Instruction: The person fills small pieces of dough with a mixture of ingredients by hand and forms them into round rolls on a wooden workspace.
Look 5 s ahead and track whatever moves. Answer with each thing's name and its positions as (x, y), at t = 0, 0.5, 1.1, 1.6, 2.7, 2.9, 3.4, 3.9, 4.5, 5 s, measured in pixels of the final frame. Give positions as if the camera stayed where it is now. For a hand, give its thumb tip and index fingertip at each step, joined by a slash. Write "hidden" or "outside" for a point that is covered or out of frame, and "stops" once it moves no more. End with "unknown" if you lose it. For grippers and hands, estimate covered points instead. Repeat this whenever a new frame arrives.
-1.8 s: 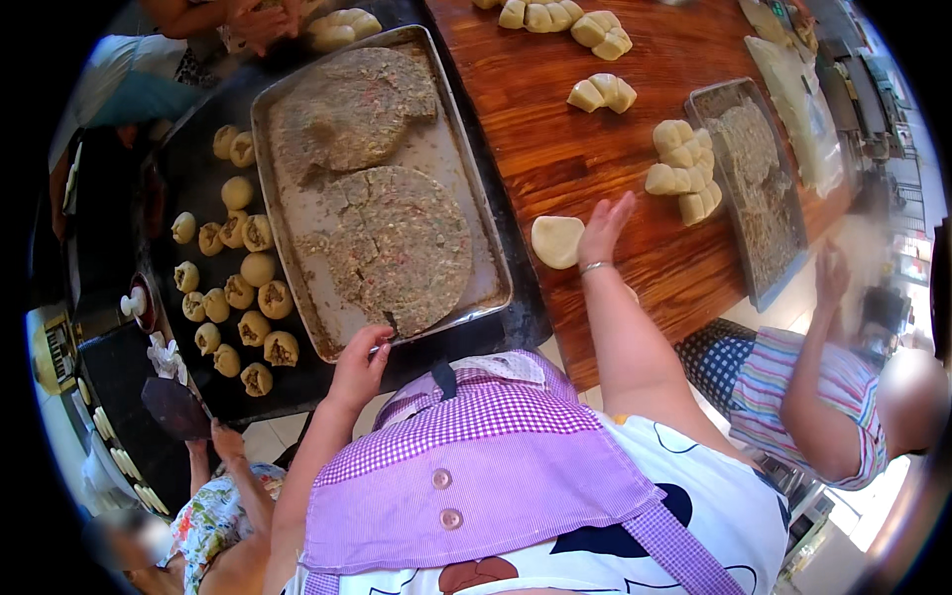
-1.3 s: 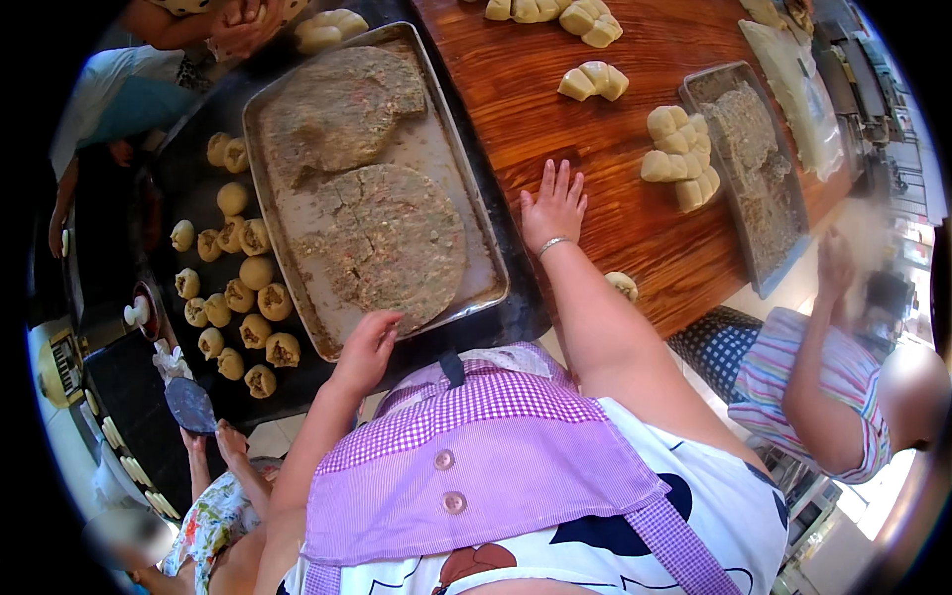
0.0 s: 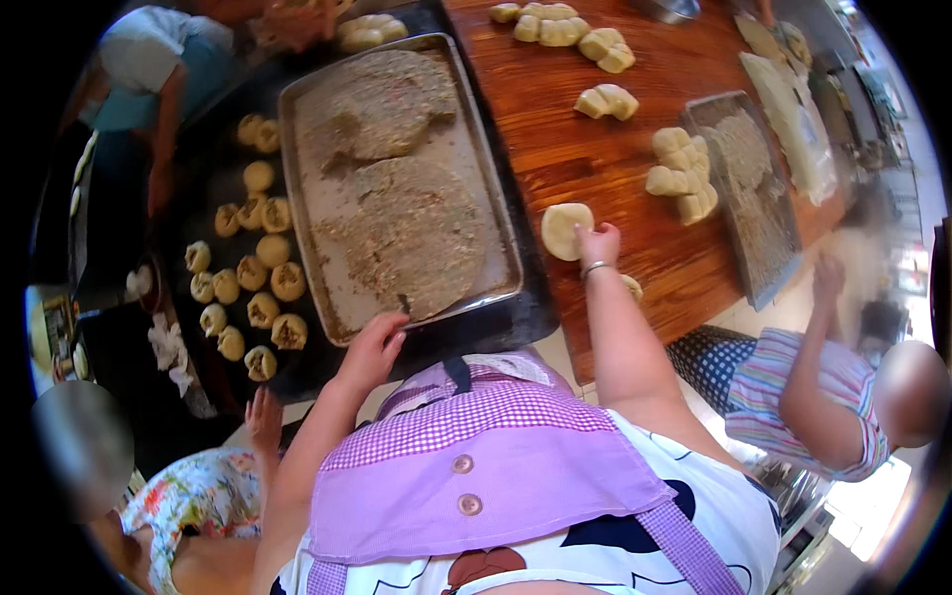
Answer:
dough wrapper formed into a round roll: (567, 231) (379, 311) (342, 354) (325, 327) (372, 267) (376, 252) (376, 268) (371, 257) (377, 242) (389, 232)
lump of brown filling: hidden (322, 235) (331, 245) (313, 250) (357, 283) (361, 270) (372, 289) (354, 270) (361, 254) (365, 254)
left hand: (401, 337)/(404, 322) (327, 297)/(369, 280) (294, 355)/(319, 329) (281, 331)/(303, 307) (350, 260)/(361, 252) (344, 246)/(356, 238) (370, 266)/(362, 243) (336, 261)/(345, 233) (343, 249)/(349, 223) (359, 228)/(360, 210)
right hand: (577, 226)/(597, 223) (389, 306)/(385, 287) (342, 242)/(343, 218) (334, 261)/(315, 221) (364, 251)/(358, 246) (372, 234)/(362, 234) (373, 239)/(362, 247) (383, 223)/(370, 224) (387, 221)/(374, 216) (388, 222)/(380, 213)

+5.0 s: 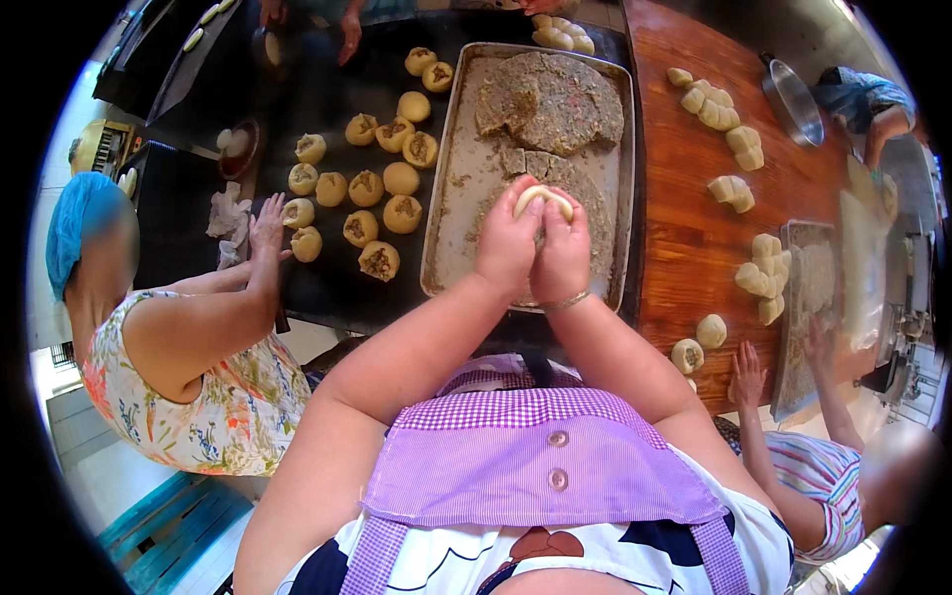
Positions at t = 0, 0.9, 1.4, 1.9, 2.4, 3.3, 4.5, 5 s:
dough wrapper formed into a round roll: (543, 211) (538, 224) (536, 223) (519, 206) (543, 233) (542, 260) (541, 290) (510, 298)
lump of brown filling: (535, 219) (539, 224) (540, 222) (521, 199) hidden hidden hidden hidden
left hand: (528, 193)/(528, 179) (531, 220)/(526, 196) (515, 203)/(529, 188) (467, 190)/(506, 173) (538, 209)/(541, 190) (539, 259)/(551, 229) (554, 283)/(561, 265) (535, 307)/(532, 278)
right hand: (557, 202)/(548, 190) (542, 216)/(543, 199) (558, 202)/(549, 181) (559, 189)/(545, 178) (562, 207)/(546, 193) (550, 247)/(543, 236) (589, 219)/(525, 208) (547, 233)/(495, 235)

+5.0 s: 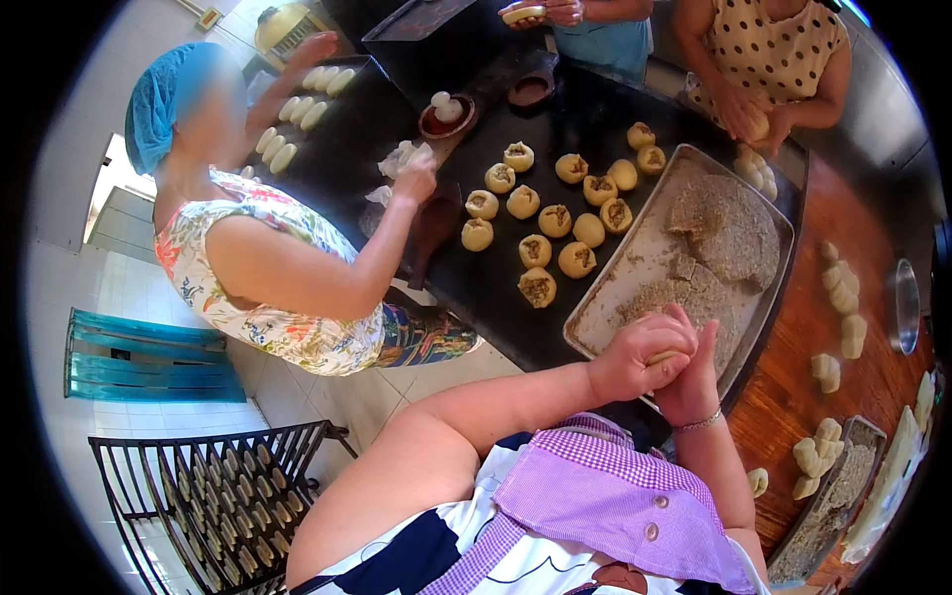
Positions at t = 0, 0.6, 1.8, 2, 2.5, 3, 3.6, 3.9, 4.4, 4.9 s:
dough wrapper formed into a round roll: (665, 358) (661, 350) (665, 344) (672, 350) (632, 348) (498, 241) (535, 170) stops
left hand: (686, 373)/(692, 349) (684, 354)/(687, 336) (687, 344)/(688, 323) (677, 361)/(691, 324) (634, 328)/(644, 321) (480, 223)/(497, 217) (634, 257)/(637, 234) (705, 370)/(727, 351) (698, 357)/(718, 330) (703, 396)/(735, 371)
right hand: (717, 318)/(666, 305) (716, 327)/(671, 305) (704, 311)/(666, 290) (701, 298)/(646, 289) (658, 309)/(623, 297) (673, 352)/(663, 365) (683, 399)/(676, 398) (711, 353)/(702, 338) (735, 343)/(691, 307) (740, 347)/(703, 304)

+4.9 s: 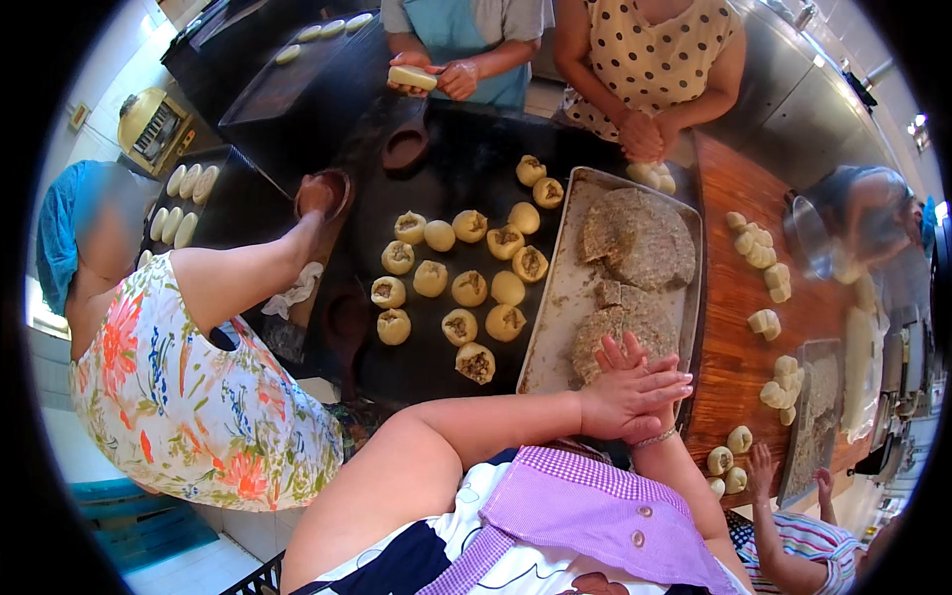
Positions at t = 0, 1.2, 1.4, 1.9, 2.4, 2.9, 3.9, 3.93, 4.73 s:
open-topped filled dough roll: (718, 460) (725, 456) (730, 446) (632, 411) (415, 370) (418, 370) (401, 363) stops
open-topped filled dough roll: (739, 439) (739, 439) (739, 439) (739, 438) (667, 359) (415, 318) stops
open-topped filled dough roll: (714, 486) (714, 486) (714, 486) (714, 486) hidden hidden (717, 470) (715, 470) (675, 467)
left hand: (660, 414)/(683, 382) (620, 412)/(630, 384) (668, 462)/(700, 422) (631, 427)/(624, 400) (426, 367)/(410, 359) (435, 380)/(417, 357) (675, 470)/(700, 452) (679, 478)/(705, 461) (682, 466)/(684, 460)
right hand: (681, 358)/(637, 328) (699, 458)/(729, 452) (702, 450)/(727, 437) (731, 446)/(754, 423) (654, 378)/(666, 347) (416, 335)/(418, 308) (701, 485)/(731, 463) (703, 482)/(728, 458) (746, 462)/(772, 459)

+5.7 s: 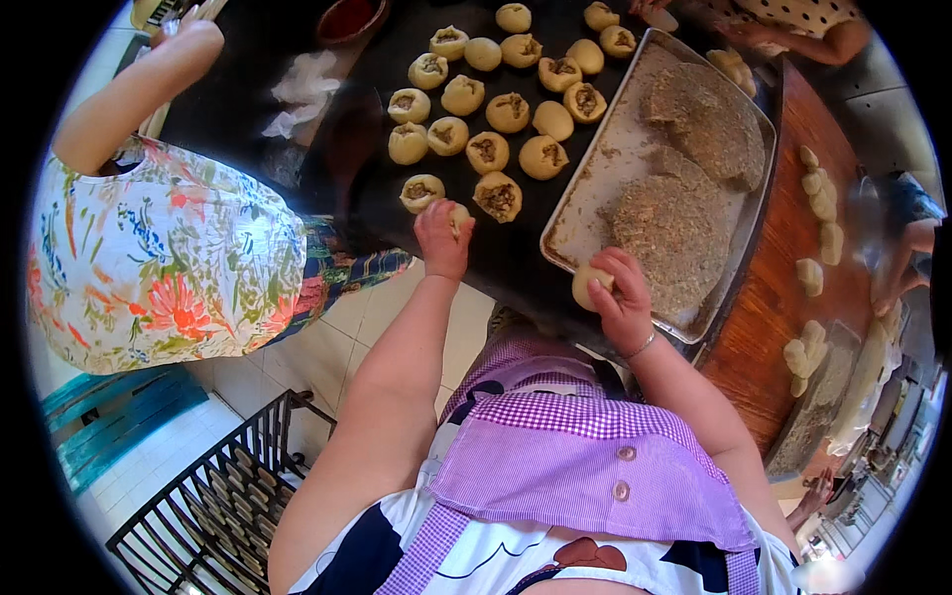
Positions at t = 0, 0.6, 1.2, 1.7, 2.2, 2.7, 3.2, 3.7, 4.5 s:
open-topped filled dough roll: (592, 287) (568, 271) (504, 190) stops
large wide-open filled dough roll: (497, 196) (504, 194) (464, 199) (546, 254) (623, 290) (586, 254) (576, 266) (578, 282) (584, 296)
left hand: (468, 218)/(452, 203) (513, 228)/(524, 189) (470, 224)/(460, 161) (573, 299)/(551, 201) (606, 272)/(624, 233) (590, 249)/(580, 188) (567, 232)/(587, 239) (613, 292)/(605, 250) (596, 284)/(603, 257)
right hand: (597, 284)/(601, 265) (570, 260)/(570, 245) (501, 238)/(503, 166) (527, 303)/(539, 209) (627, 290)/(611, 224) (645, 245)/(602, 184) (607, 222)/(563, 212) (612, 219)/(553, 210) (623, 224)/(555, 211)

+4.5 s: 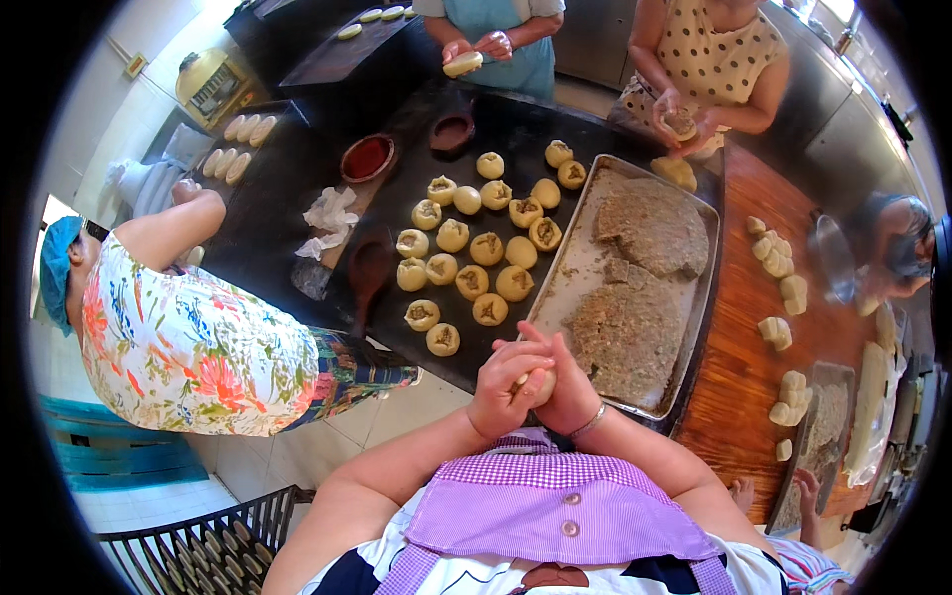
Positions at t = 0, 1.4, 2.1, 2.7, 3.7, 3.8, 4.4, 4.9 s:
large wide-open filled dough roll: (533, 384) (441, 302) hidden hidden (455, 305) stops
flat round filled pastry: (463, 64) (463, 64) (463, 64) (573, 141) (824, 468) (826, 469) (817, 477) (789, 494)
left hand: (544, 376)/(548, 356) (456, 306)/(453, 286) (515, 180)/(509, 174) (536, 177)/(548, 176) (656, 377)/(651, 355) (659, 375)/(654, 363) (650, 381)/(653, 374) (622, 357)/(628, 351)
right hand: (566, 331)/(518, 327) (627, 377)/(617, 375) (629, 370)/(623, 367) (623, 377)/(623, 371) (665, 399)/(682, 371) (677, 400)/(689, 371) (659, 382)/(670, 353) (625, 366)/(655, 336)

